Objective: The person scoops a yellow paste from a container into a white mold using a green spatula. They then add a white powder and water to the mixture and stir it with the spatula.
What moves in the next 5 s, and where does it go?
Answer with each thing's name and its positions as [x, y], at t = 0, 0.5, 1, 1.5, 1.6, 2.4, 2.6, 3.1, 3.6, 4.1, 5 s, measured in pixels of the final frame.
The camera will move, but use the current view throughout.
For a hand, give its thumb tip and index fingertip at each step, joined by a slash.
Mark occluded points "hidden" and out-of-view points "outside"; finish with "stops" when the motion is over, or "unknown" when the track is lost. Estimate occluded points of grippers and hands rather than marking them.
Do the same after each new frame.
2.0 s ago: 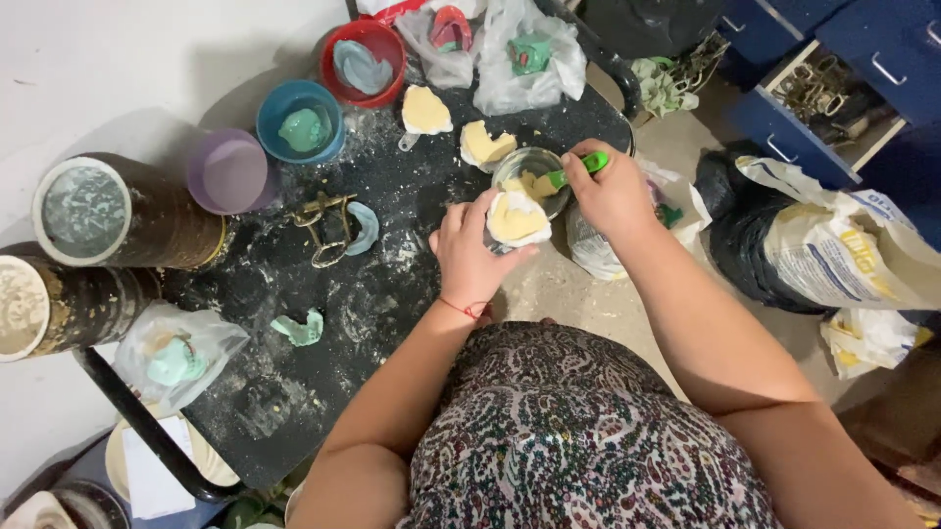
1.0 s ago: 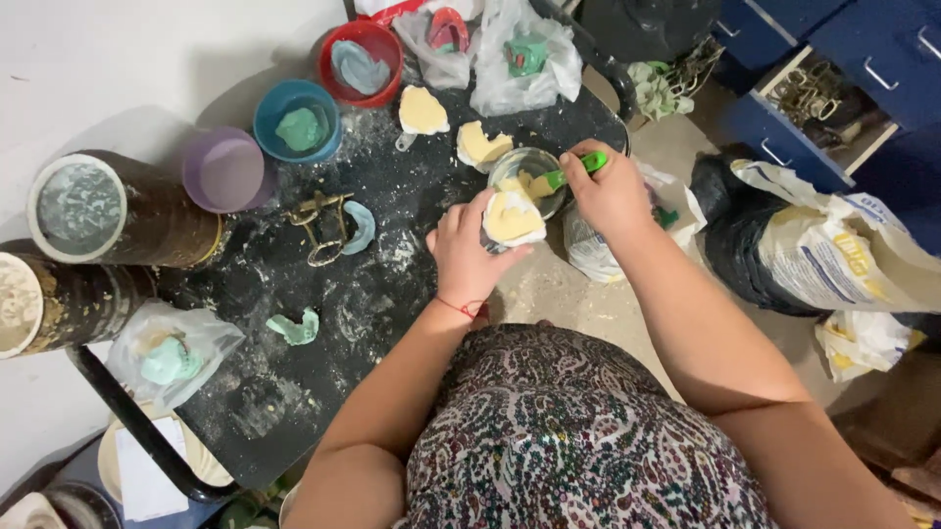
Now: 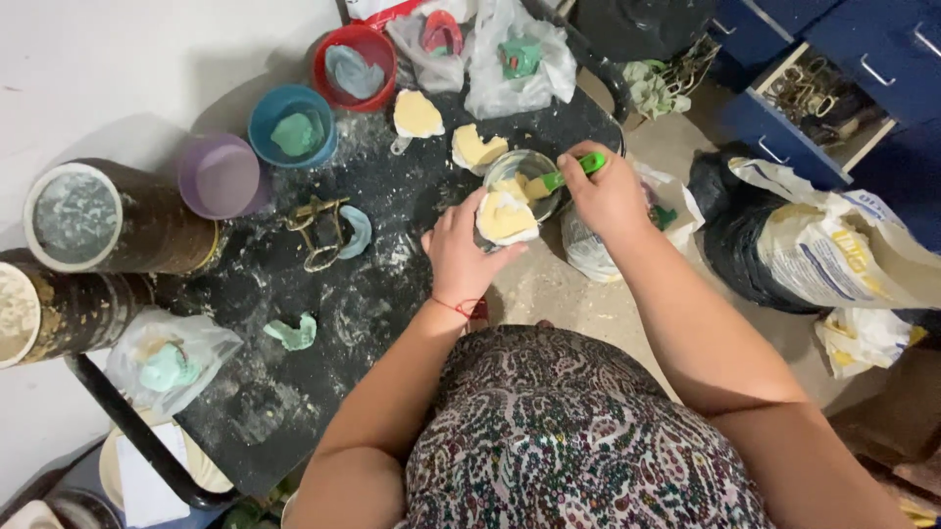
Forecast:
white dental mold filled with yellow paste: [506, 217] [509, 208] [499, 204] [486, 206] [488, 208] [503, 216] stops
left hand: [526, 251]/[480, 190] [528, 244]/[484, 177] [520, 240]/[470, 175] [507, 237]/[456, 177] [509, 241]/[459, 181] [523, 252]/[478, 189] stops
right hand: [564, 163]/[563, 163] [579, 211]/[577, 198] [572, 234]/[557, 201] [541, 230]/[535, 207] [545, 222]/[537, 214] [570, 168]/[566, 170] [563, 171]/[560, 170] [562, 171]/[561, 170] [560, 172]/[558, 170] [565, 171]/[562, 170] [559, 181]/[557, 176]

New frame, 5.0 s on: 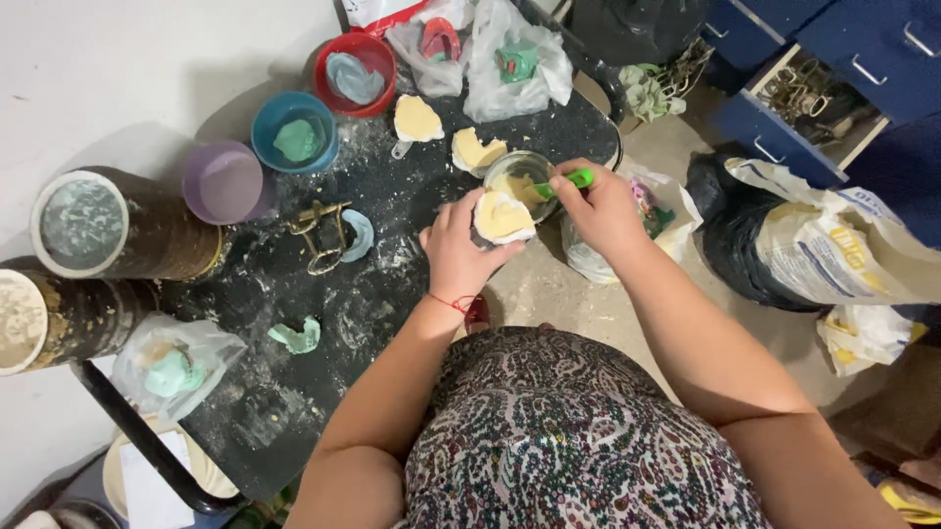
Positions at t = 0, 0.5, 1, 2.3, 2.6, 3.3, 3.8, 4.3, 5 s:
green spatula: [560, 185] [561, 202] [578, 186] [571, 213] [569, 212] [551, 185] stops
white dental mold filled with yellow paste: [503, 217] [477, 203] [477, 205] [498, 202] [502, 201] [505, 215] stops
left hand: [524, 254]/[479, 191] [492, 221]/[451, 186] [503, 236]/[445, 180] [527, 232]/[467, 172] [529, 233]/[469, 174] [526, 247]/[477, 186] stops
right hand: [556, 181]/[554, 177] [565, 205]/[565, 193] [614, 176]/[594, 187] [583, 233]/[582, 215] [577, 223]/[574, 209] [554, 187]/[553, 176] [561, 192]/[558, 181] stops

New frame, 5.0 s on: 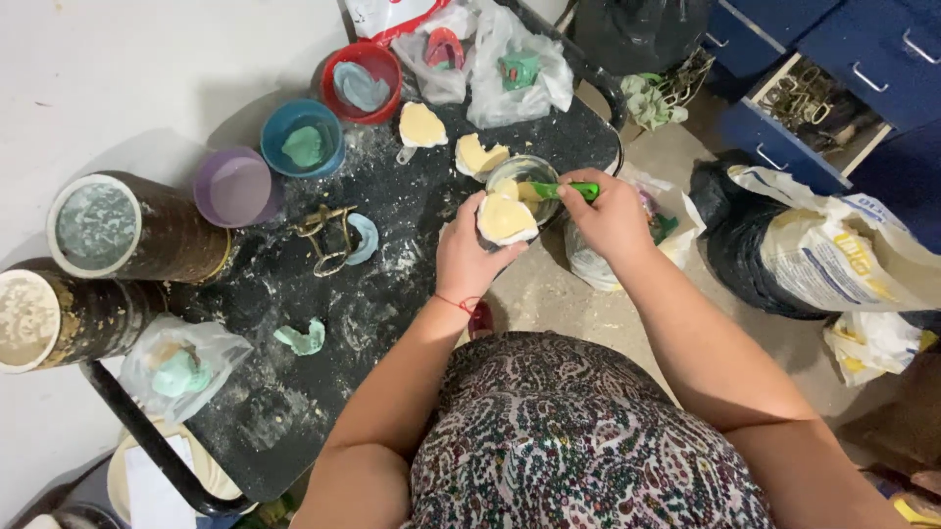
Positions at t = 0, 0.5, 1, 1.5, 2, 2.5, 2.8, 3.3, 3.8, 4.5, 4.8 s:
green spatula: [557, 191] [559, 189] [570, 177] [566, 188] [565, 190] [567, 185] [567, 177] [539, 215] [523, 292] [459, 274] [414, 233]
white dental mold filled with yellow paste: [506, 219] [506, 217] [500, 203] [469, 200] [396, 170] stops
grey mixing bowl: [523, 190] [523, 190] [523, 190] [526, 192] [526, 193] [527, 191] [527, 200] [494, 231] [497, 264] [439, 256] [374, 266]
left hand: [529, 247]/[480, 192] [528, 245]/[480, 188] [522, 238]/[473, 175] [493, 232]/[440, 178] [421, 192]/[366, 155] [412, 200]/[361, 163] [433, 189]/[401, 179] [463, 228]/[472, 199] [467, 259]/[478, 227] [402, 246]/[405, 223] [359, 267]/[351, 232]
right hand: [563, 192]/[564, 182] [565, 187]/[566, 179] [581, 185]/[583, 169] [576, 191]/[575, 175] [575, 176]/[569, 169] [574, 173]/[565, 166] [576, 164]/[563, 154] [539, 217]/[542, 207] [552, 296]/[541, 289] [486, 276]/[477, 274] [448, 246]/[431, 227]

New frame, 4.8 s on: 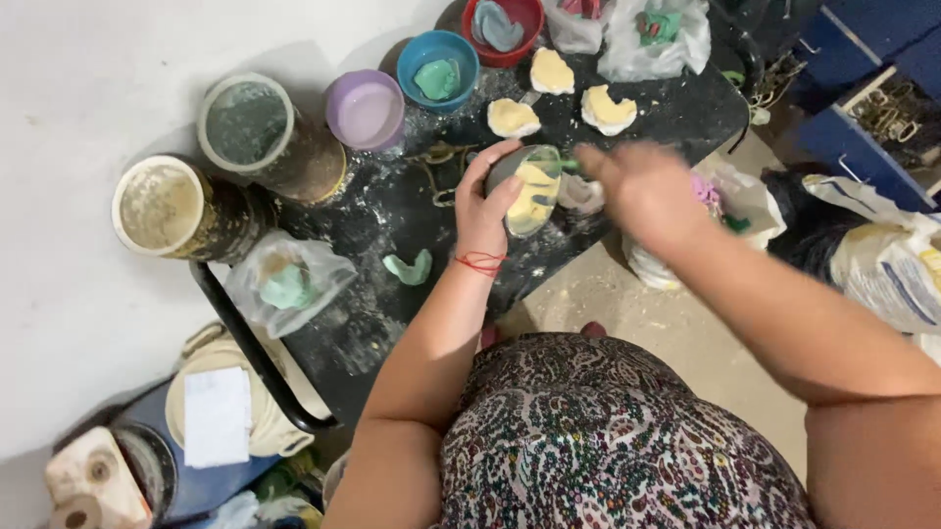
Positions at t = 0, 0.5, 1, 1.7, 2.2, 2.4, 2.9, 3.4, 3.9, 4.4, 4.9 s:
green spatula: [566, 165] [510, 234] [586, 181] [546, 228] [567, 111] [551, 100] [551, 105] [539, 96] [553, 99] [566, 111] [552, 160]
grey mixing bowl: [526, 190] [494, 185] [527, 175] [518, 180] [478, 230] [488, 251] [492, 248] [488, 246] [481, 244] [487, 237] [495, 203]
left hand: [525, 182]/[516, 149] [453, 181]/[473, 145] [483, 141]/[508, 130] [489, 182]/[496, 139] [458, 232]/[464, 198] [441, 243]/[467, 213] [445, 238]/[472, 209] [441, 234]/[468, 207] [434, 232]/[463, 205] [444, 224]/[466, 199] [446, 176]/[479, 161]
right hand: [600, 181]/[585, 160] [526, 249]/[511, 247] [620, 178]/[595, 174] [557, 238]/[547, 229] [575, 127]/[575, 124] [558, 114]/[564, 102] [560, 111]/[564, 104] [557, 105]/[557, 104] [568, 113]/[566, 100] [582, 126]/[584, 113] [574, 172]/[552, 149]

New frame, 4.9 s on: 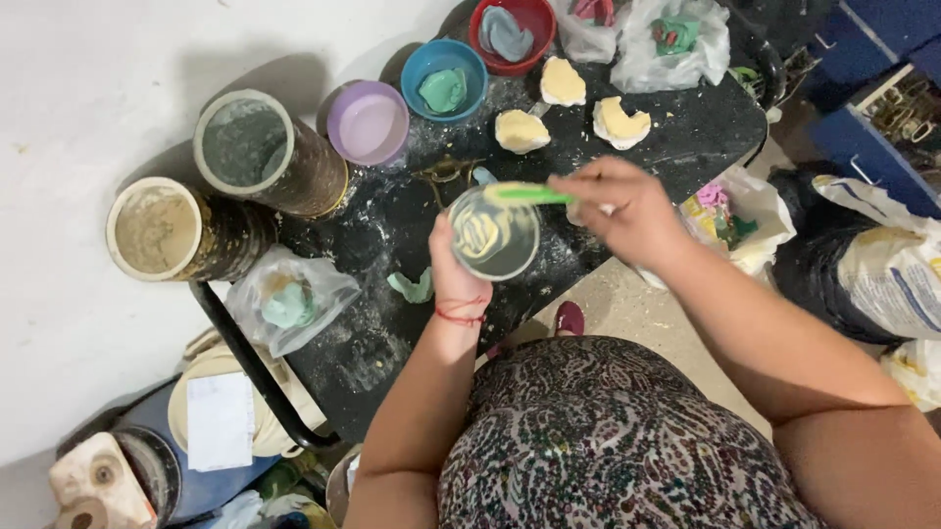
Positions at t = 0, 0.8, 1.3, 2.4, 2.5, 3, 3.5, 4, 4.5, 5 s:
green spatula: [550, 194] [607, 210] [593, 183] [561, 222] [555, 243] [550, 234] [595, 189] [564, 232] [620, 202] [536, 254]
grey mixing bowl: [491, 232] [513, 218] [545, 212] [554, 192] [547, 198] [540, 194] [556, 199] [523, 194] [517, 189] [512, 197]
left hand: [441, 209]/[474, 191] [483, 187]/[498, 172] [537, 216]/[532, 157] [518, 172]/[532, 135] [515, 177]/[526, 144] [515, 170]/[524, 150] [548, 189]/[542, 153] [478, 175]/[498, 147] [487, 162]/[495, 150] [489, 214]/[491, 156]
right hand: [572, 206]/[549, 184] [624, 219]/[619, 206] [632, 190]/[601, 166] [602, 243]/[595, 226] [599, 268]/[589, 254] [590, 263]/[574, 242] [624, 220]/[614, 186] [589, 254]/[565, 254] [649, 208]/[634, 195] [560, 269]/[545, 271]

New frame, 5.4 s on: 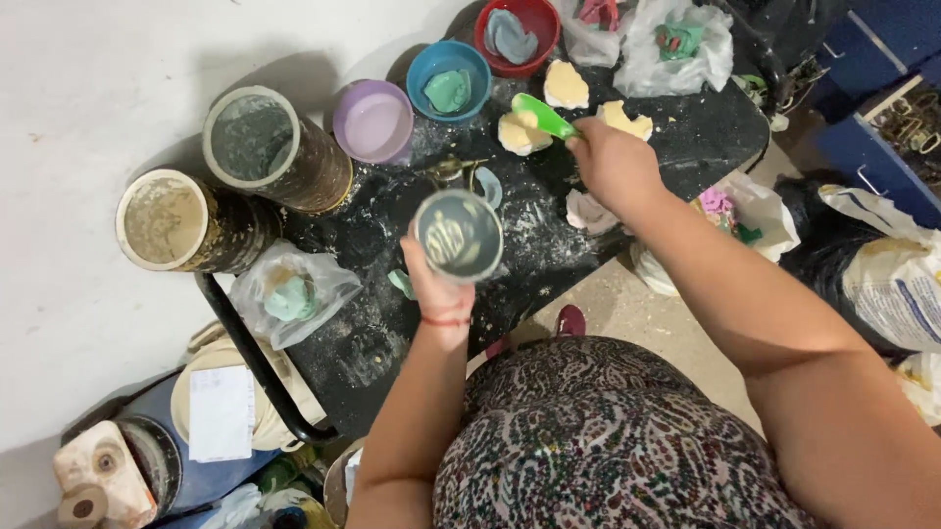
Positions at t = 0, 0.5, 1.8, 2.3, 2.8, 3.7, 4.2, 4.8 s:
green spatula: [559, 126] [544, 126] [554, 121] [545, 130] [514, 241] [561, 284] [595, 228] [675, 201]
grey mixing bowl: [457, 235] [470, 276] [480, 276] [482, 278] [482, 248] [464, 292] [532, 257] [535, 247]
left hand: [401, 228]/[424, 201] [420, 274]/[445, 243] [430, 271]/[459, 240] [428, 271]/[458, 240] [428, 236]/[458, 210] [429, 274]/[445, 258] [519, 278]/[504, 247] [206, 232]/[137, 223]
right hand: [572, 142]/[577, 129] [563, 131]/[560, 123] [570, 134]/[568, 120] [565, 139]/[560, 132] [537, 244]/[523, 231] [576, 294]/[572, 306] [597, 243]/[587, 236] [687, 224]/[689, 226]

